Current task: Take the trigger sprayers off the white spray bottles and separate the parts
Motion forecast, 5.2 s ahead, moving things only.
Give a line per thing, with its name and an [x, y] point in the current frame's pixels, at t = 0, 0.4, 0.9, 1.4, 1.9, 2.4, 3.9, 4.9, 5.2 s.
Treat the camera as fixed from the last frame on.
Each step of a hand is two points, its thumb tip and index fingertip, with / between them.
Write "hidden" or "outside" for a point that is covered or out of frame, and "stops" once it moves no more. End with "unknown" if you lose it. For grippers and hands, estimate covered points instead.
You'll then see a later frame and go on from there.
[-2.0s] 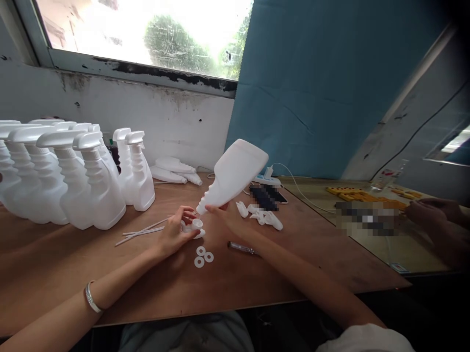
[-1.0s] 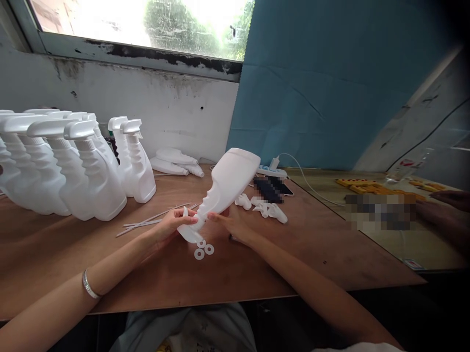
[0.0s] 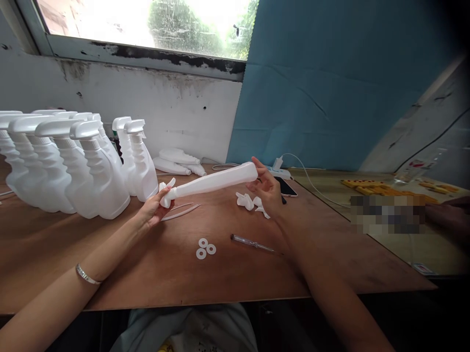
white plastic bottle: [219, 180] [215, 181] [216, 186] [217, 193] [215, 192] [214, 193] [225, 203] [172, 178] [162, 181]
white trigger sprayer: [166, 194] [165, 198] [165, 197] [162, 190] [160, 193] [159, 192] [158, 193] [184, 127] [167, 132]
left hand: [173, 187]/[172, 187] [172, 190]/[173, 192] [175, 190]/[173, 193] [176, 187]/[170, 190] [172, 189]/[166, 193] [169, 189]/[165, 195] [175, 195]/[164, 199] [170, 208]/[166, 212] [147, 208]/[143, 210]
right hand: [248, 183]/[250, 171] [239, 188]/[243, 171] [240, 188]/[251, 184] [242, 181]/[244, 181] [245, 188]/[243, 168] [229, 202]/[239, 177] [182, 203]/[170, 186] [176, 137]/[185, 130] [157, 147]/[174, 139]

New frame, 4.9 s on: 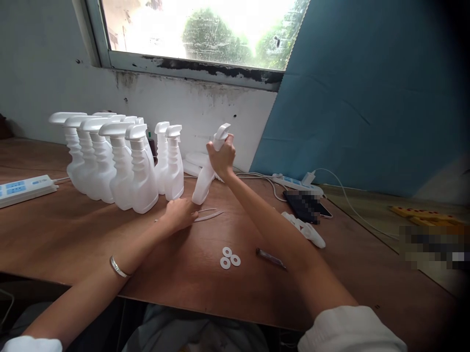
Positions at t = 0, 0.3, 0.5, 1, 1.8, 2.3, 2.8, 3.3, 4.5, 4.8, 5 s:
white plastic bottle: [204, 182] [193, 184] [187, 179] [181, 173] [185, 174] stops
white trigger sprayer: [221, 134] [204, 138] [191, 135] [182, 132] [187, 132] stops
white trigger sprayer: [271, 214] [271, 214] [271, 214] [271, 214] [247, 220] [230, 225] [232, 226] [227, 233] [220, 235] stops
white ring washer: [227, 252] [227, 252] [227, 252] [227, 252] [227, 252] [221, 241] [224, 236] [223, 233] hidden hidden hidden
left hand: [197, 211]/[192, 214] [175, 207]/[170, 209] [174, 208]/[171, 207] [175, 204]/[172, 203] [229, 262]/[235, 248] [225, 243]/[230, 244] [226, 237]/[222, 238] [228, 227]/[222, 228] [228, 243]/[225, 237] [225, 235]/[225, 237] [225, 234]/[224, 236]
right hand: [210, 143]/[220, 137] [191, 151]/[207, 144] [182, 167]/[198, 160] [175, 164]/[187, 158] [258, 219]/[254, 214] [235, 232]/[229, 223] [229, 234]/[231, 222] [225, 240]/[225, 229] [228, 242]/[230, 240] stops

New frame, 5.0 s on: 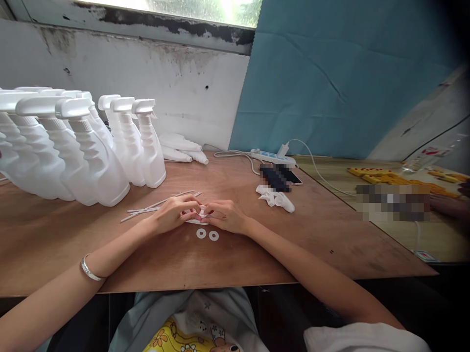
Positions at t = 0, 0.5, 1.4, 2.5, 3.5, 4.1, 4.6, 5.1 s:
thin white dip tube: [156, 205] [156, 205] [156, 205] [181, 202] [227, 153] [194, 153] [228, 156] [250, 196]
left hand: [200, 215]/[200, 216] [199, 214]/[199, 216] [201, 223]/[202, 215] [200, 218]/[201, 213] [203, 213]/[200, 209] [204, 216]/[201, 203] [205, 218]/[201, 211] [203, 213]/[203, 206]
right hand: [202, 221]/[205, 218] [203, 222]/[205, 218] [200, 226]/[205, 212] [215, 197]/[215, 201] [204, 196]/[210, 195] [202, 199]/[202, 200] [200, 202]/[206, 206] [202, 202]/[209, 208]

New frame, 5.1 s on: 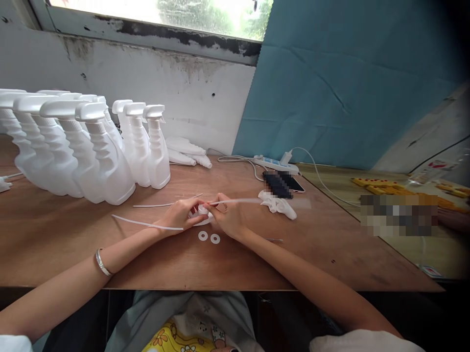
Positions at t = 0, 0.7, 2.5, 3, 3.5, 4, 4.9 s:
white trigger sprayer: [202, 214] [201, 215] hidden hidden hidden [202, 206] [195, 201]
thin white dip tube: [253, 200] [227, 165] hidden hidden hidden [218, 170] hidden
white plastic bottle: [184, 146] [184, 146] [184, 146] [187, 148] [218, 113] [274, 87] [259, 191]

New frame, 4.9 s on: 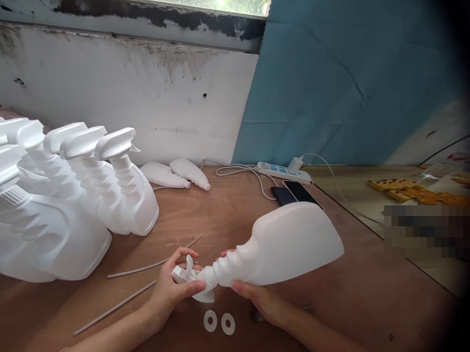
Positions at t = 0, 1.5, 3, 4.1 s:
white trigger sprayer: [194, 282] [180, 275] [157, 260] [155, 248]
white plastic bottle: [283, 246] [258, 238] [235, 235] [231, 240]
left hand: [207, 280]/[195, 258] [199, 264]/[190, 256] [171, 256]/[160, 234] [166, 243]/[164, 232]
right hand: [234, 282]/[222, 259] [293, 230]/[306, 204] [264, 239]/[275, 235] [285, 233]/[273, 231]

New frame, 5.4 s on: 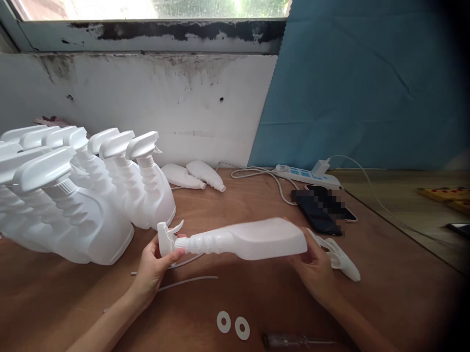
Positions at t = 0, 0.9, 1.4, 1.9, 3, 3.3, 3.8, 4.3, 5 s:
white plastic bottle: [251, 240] [250, 255] [246, 262] [249, 262] [246, 242] [247, 245] [250, 262] [246, 244] [245, 253]
right hand: [279, 249]/[283, 228] [291, 242]/[298, 252] [297, 266]/[282, 228] [290, 253]/[291, 234] [274, 252]/[287, 250] [276, 255]/[291, 251] [284, 268]/[296, 248] [278, 256]/[287, 239] [278, 263]/[286, 240]

